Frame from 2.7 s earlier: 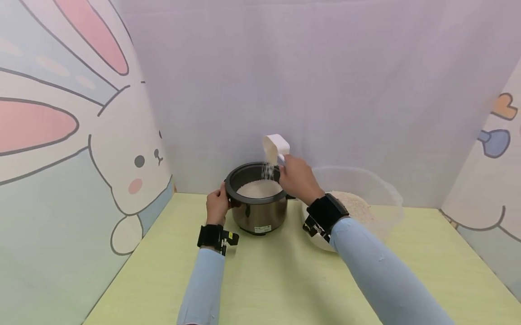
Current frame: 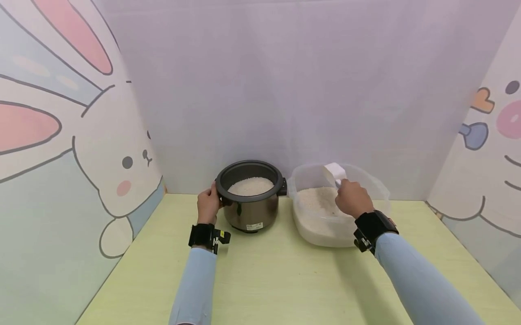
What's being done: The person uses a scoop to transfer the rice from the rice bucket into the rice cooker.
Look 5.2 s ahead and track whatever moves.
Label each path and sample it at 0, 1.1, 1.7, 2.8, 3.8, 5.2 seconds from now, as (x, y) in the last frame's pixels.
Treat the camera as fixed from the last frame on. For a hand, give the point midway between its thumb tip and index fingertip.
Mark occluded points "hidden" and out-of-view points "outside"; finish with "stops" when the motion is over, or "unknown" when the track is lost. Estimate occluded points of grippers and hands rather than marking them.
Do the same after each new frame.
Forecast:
white plastic rice scoop: (335, 175) (328, 200) (322, 205) (317, 207) (316, 202) (312, 191)
right hand: (344, 192) (339, 210) (337, 210) (328, 214) (325, 207) (327, 198)

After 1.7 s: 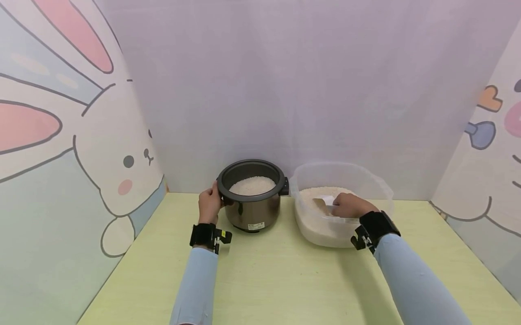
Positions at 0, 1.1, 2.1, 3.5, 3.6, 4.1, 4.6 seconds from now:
white plastic rice scoop: (325, 205) (319, 207) (318, 202) (315, 191) (315, 191) (317, 185) (326, 170)
right hand: (339, 210) (331, 214) (328, 207) (329, 197) (330, 197) (333, 192) (339, 179)

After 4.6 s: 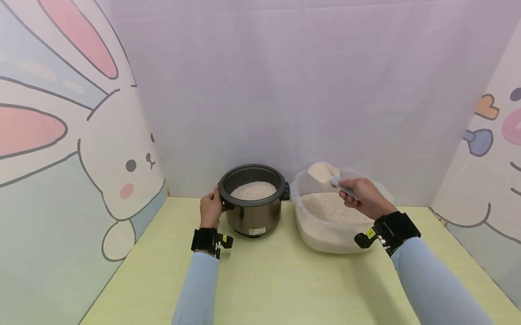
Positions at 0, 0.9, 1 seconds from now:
white plastic rice scoop: (326, 175) (294, 146) (291, 146)
right hand: (339, 184) (304, 155) (300, 156)

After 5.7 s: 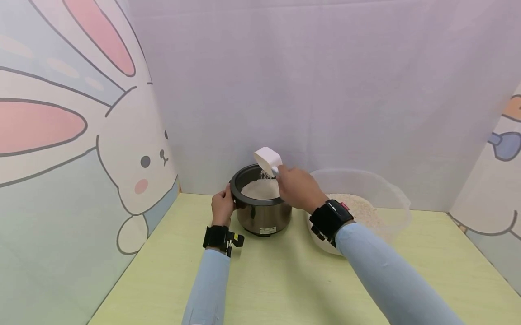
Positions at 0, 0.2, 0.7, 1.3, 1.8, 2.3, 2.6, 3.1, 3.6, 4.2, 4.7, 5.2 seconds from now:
white plastic rice scoop: (269, 162) (271, 162) (277, 163) (323, 166) (347, 180) (348, 191) (347, 202) (352, 206) (343, 211) (338, 213) (334, 214) (332, 214)
right hand: (283, 179) (285, 179) (291, 179) (334, 184) (358, 198) (358, 203) (358, 211) (363, 216) (356, 220) (353, 219) (348, 221) (344, 220)

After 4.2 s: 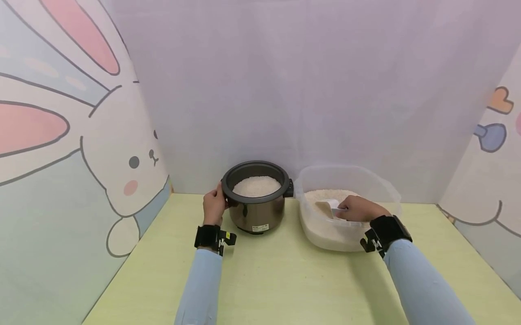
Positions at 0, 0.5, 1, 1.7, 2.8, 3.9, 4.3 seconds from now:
white plastic rice scoop: (330, 209) (326, 210) (324, 210) (323, 205) (325, 185) (311, 155) (291, 154)
right hand: (344, 214) (340, 217) (335, 215) (336, 207) (345, 191) (332, 168) (307, 165)

